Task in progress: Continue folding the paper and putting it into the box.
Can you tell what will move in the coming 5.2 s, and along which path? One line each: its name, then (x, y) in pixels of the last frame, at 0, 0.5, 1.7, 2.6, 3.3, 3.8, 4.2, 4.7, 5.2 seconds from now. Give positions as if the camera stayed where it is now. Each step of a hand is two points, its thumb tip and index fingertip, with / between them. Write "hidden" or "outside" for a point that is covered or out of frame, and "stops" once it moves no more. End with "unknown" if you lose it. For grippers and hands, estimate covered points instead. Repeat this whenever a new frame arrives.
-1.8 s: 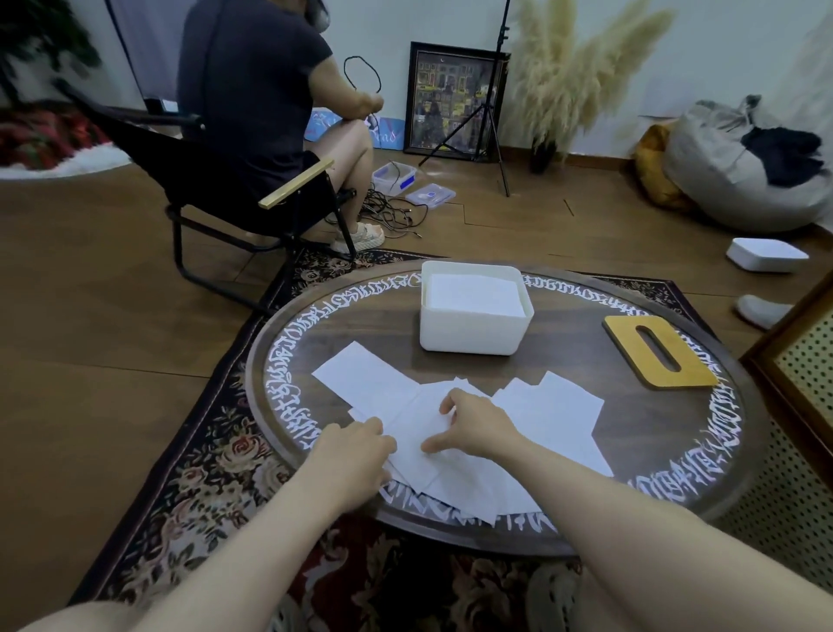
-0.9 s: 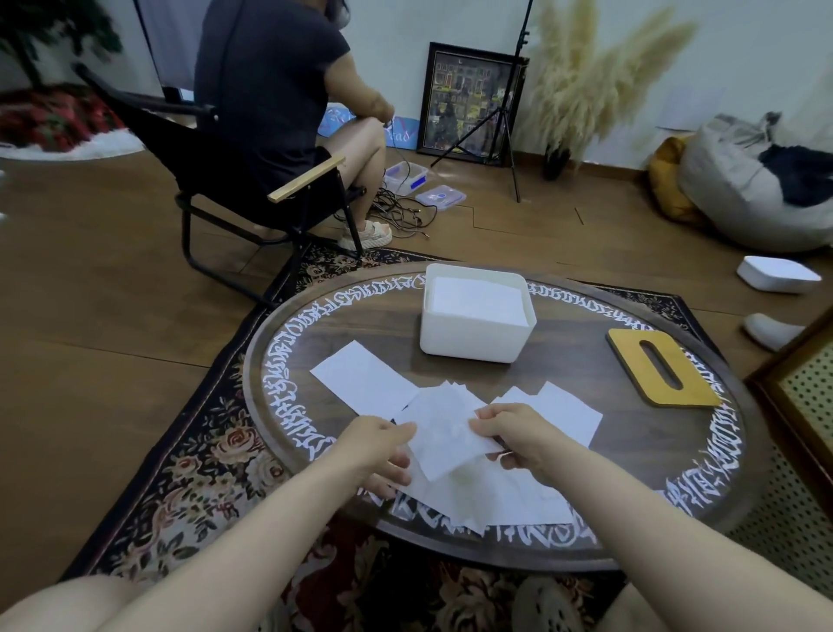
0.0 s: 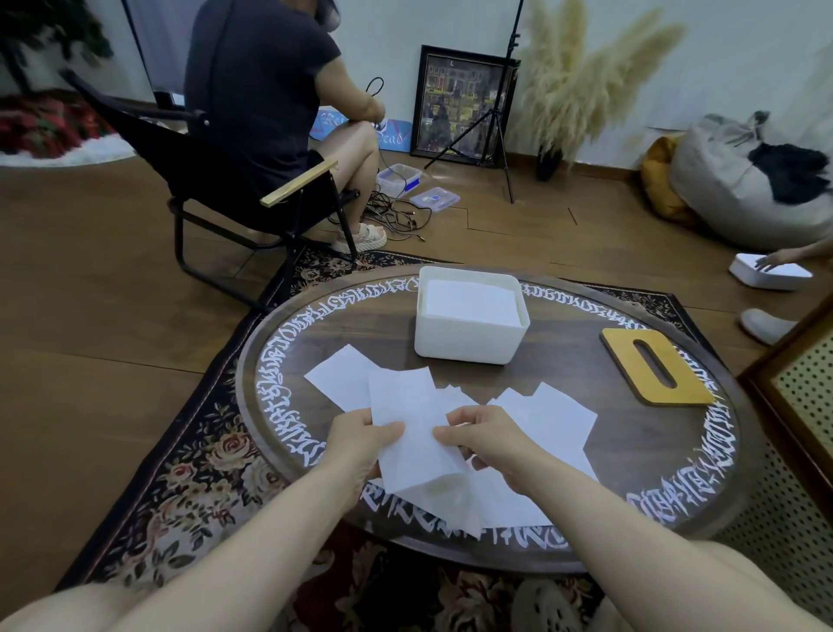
white paper sheet: (411, 429) (328, 413) (312, 410) (411, 406) (413, 413) (401, 403) (353, 385) (316, 392) (312, 391)
white paper sheet: (345, 378) (345, 378) (346, 390) (451, 377) (453, 376) (442, 382) (393, 381) (354, 400) (347, 401)
white paper sheet: hidden (434, 478) (434, 478) (434, 478) (434, 478) (434, 478) (434, 478) (434, 478) (447, 464)
left hand: (399, 431)/(402, 420) (306, 422)/(315, 401) (289, 418)/(299, 399) (399, 405)/(411, 395) (418, 383)/(436, 383) (422, 398)/(426, 381) (374, 388)/(375, 375) (336, 402)/(339, 394) (332, 402)/(333, 393)
right hand: (434, 433)/(441, 434) (407, 390)/(414, 374) (409, 395)/(411, 395) (482, 396)/(483, 398) (470, 397)/(473, 399) (462, 406)/(467, 404) (466, 419)/(468, 413) (453, 464)/(462, 439) (457, 434)/(464, 441)

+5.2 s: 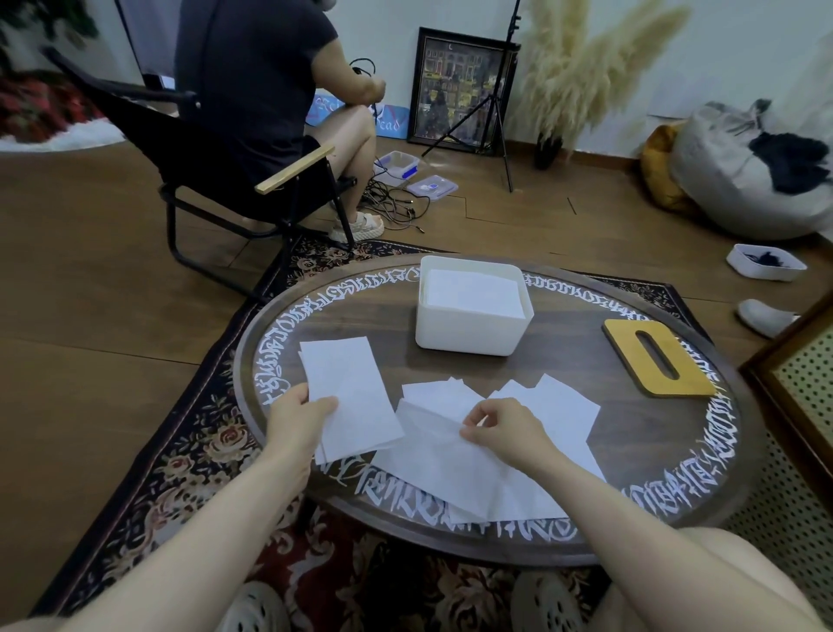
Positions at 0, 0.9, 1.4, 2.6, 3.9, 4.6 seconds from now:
white paper sheet: (353, 396) (405, 390) (406, 387) hidden hidden hidden
white paper sheet: (449, 456) (446, 393) (447, 397) (473, 413) (468, 427) (464, 405)
left hand: (333, 395)/(335, 386) (419, 384)/(425, 383) (429, 396)/(431, 379) (448, 420)/(447, 395) (447, 440)/(449, 400) (426, 409)/(422, 397)
right hand: (460, 427)/(467, 434) (484, 403)/(473, 396) (488, 411)/(488, 402) (499, 412)/(505, 391) (487, 438)/(496, 422) (498, 423)/(501, 425)

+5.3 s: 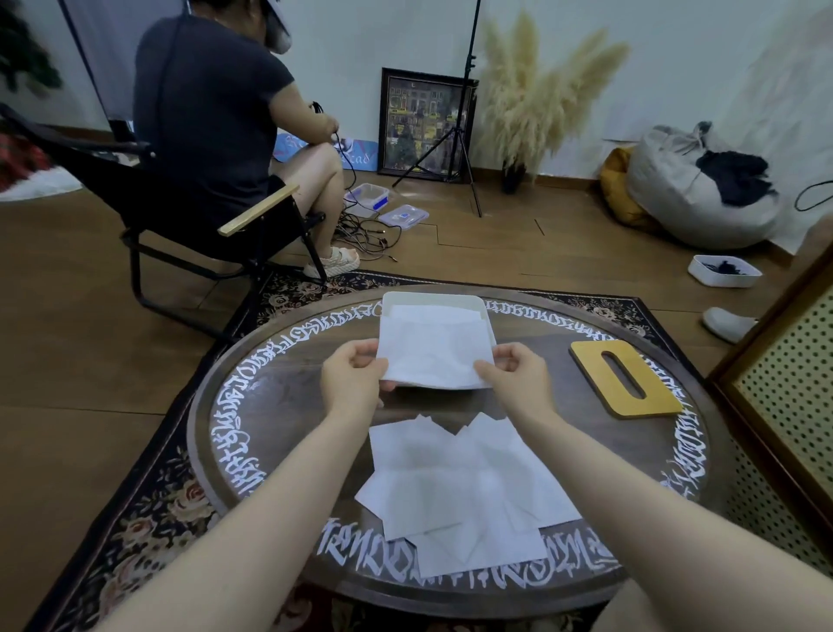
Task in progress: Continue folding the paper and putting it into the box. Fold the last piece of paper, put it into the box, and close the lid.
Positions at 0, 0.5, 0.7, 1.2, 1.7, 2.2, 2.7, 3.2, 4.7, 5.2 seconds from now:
white paper sheet: (436, 352) (440, 317) stops
white paper sheet: (416, 476) (416, 476) (416, 476) (416, 476) (416, 476) (416, 476) (416, 476) (405, 471) (401, 469) (385, 474)
left hand: (378, 363)/(380, 346) (397, 319)/(398, 315) (397, 315)/(400, 312) (379, 313)/(384, 303) (394, 349)/(404, 336) (382, 446)/(388, 421) (361, 507)/(363, 483) (365, 493)/(364, 478) (394, 473)/(396, 456) (379, 476)/(379, 460)
right hand: (479, 363)/(483, 358) (488, 318)/(486, 315) (490, 319)/(487, 318) (488, 323)/(487, 310) (493, 347)/(487, 346) (477, 449)/(475, 434) (433, 491)/(468, 483) (439, 494)/(452, 488) (512, 467)/(514, 454) (488, 489)/(515, 460)

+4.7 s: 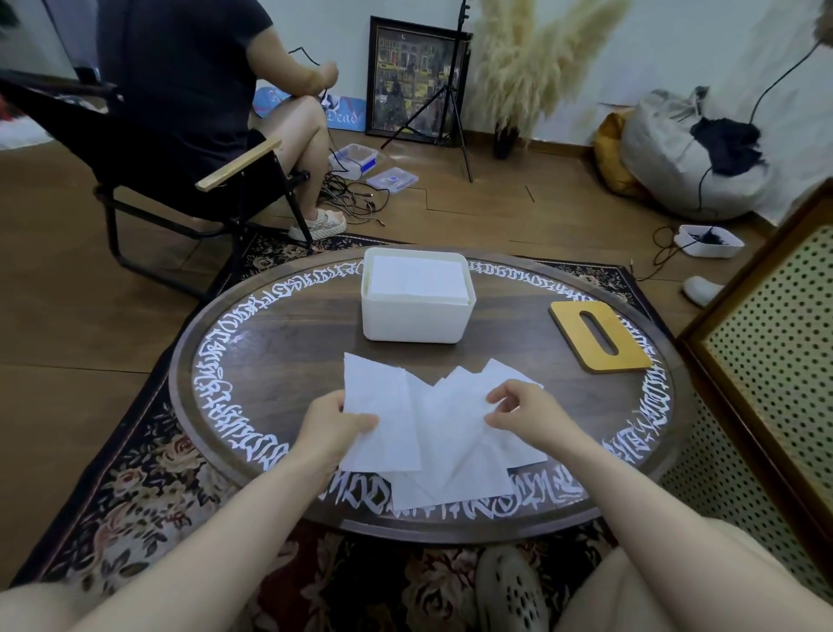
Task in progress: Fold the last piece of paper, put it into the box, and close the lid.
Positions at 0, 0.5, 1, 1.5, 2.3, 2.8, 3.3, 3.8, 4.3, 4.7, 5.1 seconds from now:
white paper sheet: (380, 416) (364, 420) (363, 420) (363, 419) (364, 407) (384, 407) (378, 407) hidden hidden hidden hidden
white paper sheet: (471, 424) (471, 424) (452, 411) (443, 423) (457, 422) (444, 386) (419, 401) (419, 408) (403, 408) (367, 408) (364, 400)
left hand: (373, 418)/(375, 404) (357, 421)/(358, 406) (356, 420)/(356, 404) (354, 419)/(356, 402) (349, 405)/(353, 396) (370, 394)/(384, 405) (392, 400)/(410, 390) (388, 386)/(409, 385) (389, 414)/(390, 396) (356, 412)/(356, 396) (352, 403)/(352, 387)
right hand: (486, 415)/(489, 403) (463, 435)/(490, 409) (460, 423)/(475, 401) (454, 413)/(468, 413) (474, 412)/(491, 423) (460, 383)/(452, 387) (437, 391)/(439, 399) (428, 414)/(443, 421) (456, 411)/(462, 406) (472, 416)/(503, 385) (469, 413)/(484, 406)

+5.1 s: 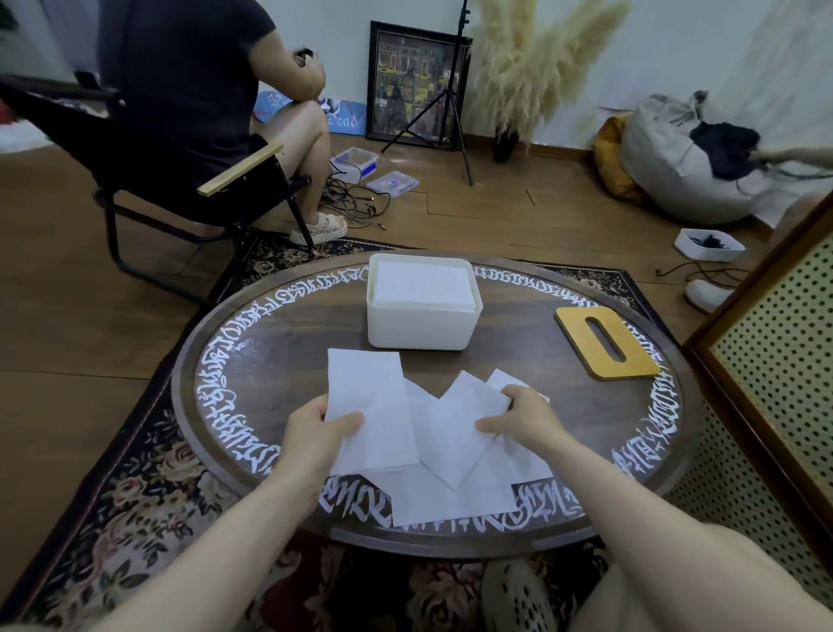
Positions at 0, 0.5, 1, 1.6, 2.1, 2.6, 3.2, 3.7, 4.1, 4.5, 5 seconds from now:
white paper sheet: (371, 410) (365, 406) (394, 416) (405, 402) hidden hidden hidden hidden hidden hidden hidden
white paper sheet: (461, 427) (466, 426) (449, 436) (439, 442) (433, 478) (431, 415) (427, 436) (425, 439) (424, 444) (425, 390) (427, 287)
left hand: (358, 413)/(359, 396) (349, 409)/(353, 397) (392, 425)/(410, 412) (421, 435)/(425, 409) (425, 451)/(430, 423) (404, 430)/(401, 396) (405, 446)/(407, 410) (394, 452)/(398, 421) (376, 446)/(388, 428) (375, 388)/(374, 385) (379, 282)/(376, 279)
right hand: (476, 422)/(491, 415) (502, 391)/(497, 402) (482, 394)/(472, 401) (472, 404)/(473, 398) (453, 453)/(437, 437) (457, 420)/(458, 401) (444, 447)/(453, 438) (455, 442)/(458, 435) (456, 446)/(451, 435) (465, 397)/(467, 398) (471, 292)/(471, 299)

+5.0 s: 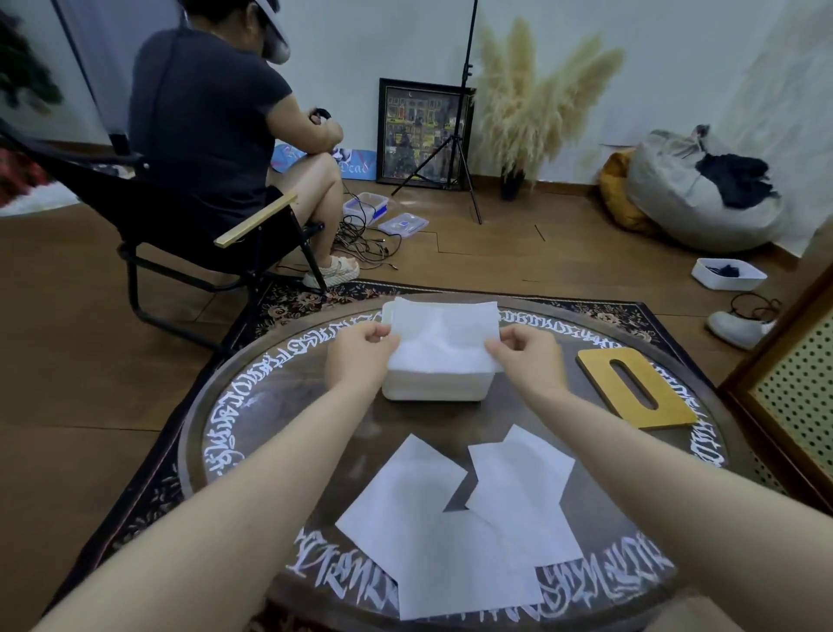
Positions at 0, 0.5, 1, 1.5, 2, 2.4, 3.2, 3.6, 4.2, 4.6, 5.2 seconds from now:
white paper sheet: (401, 502) (401, 502) (401, 502) (401, 502) (401, 502) (401, 502) (404, 496) (409, 485) (408, 500) (420, 488) (396, 481)
left hand: (393, 333)/(390, 328) (388, 319)/(383, 306) (431, 344)/(435, 324) (431, 344)/(435, 324) (418, 375)/(428, 356) (412, 472)/(417, 443) (368, 519)/(376, 487) (377, 510)/(379, 471) (403, 481)/(405, 471) (413, 473)/(411, 463) (385, 475)/(387, 460)
right hand: (489, 340)/(489, 347) (490, 328)/(490, 321) (452, 348)/(438, 330) (457, 346)/(443, 330) (487, 354)/(474, 342) (516, 471)/(507, 446) (430, 484)/(451, 458) (436, 470)/(441, 463) (434, 466)/(424, 458) (438, 497)/(439, 500) (534, 480)/(545, 451)

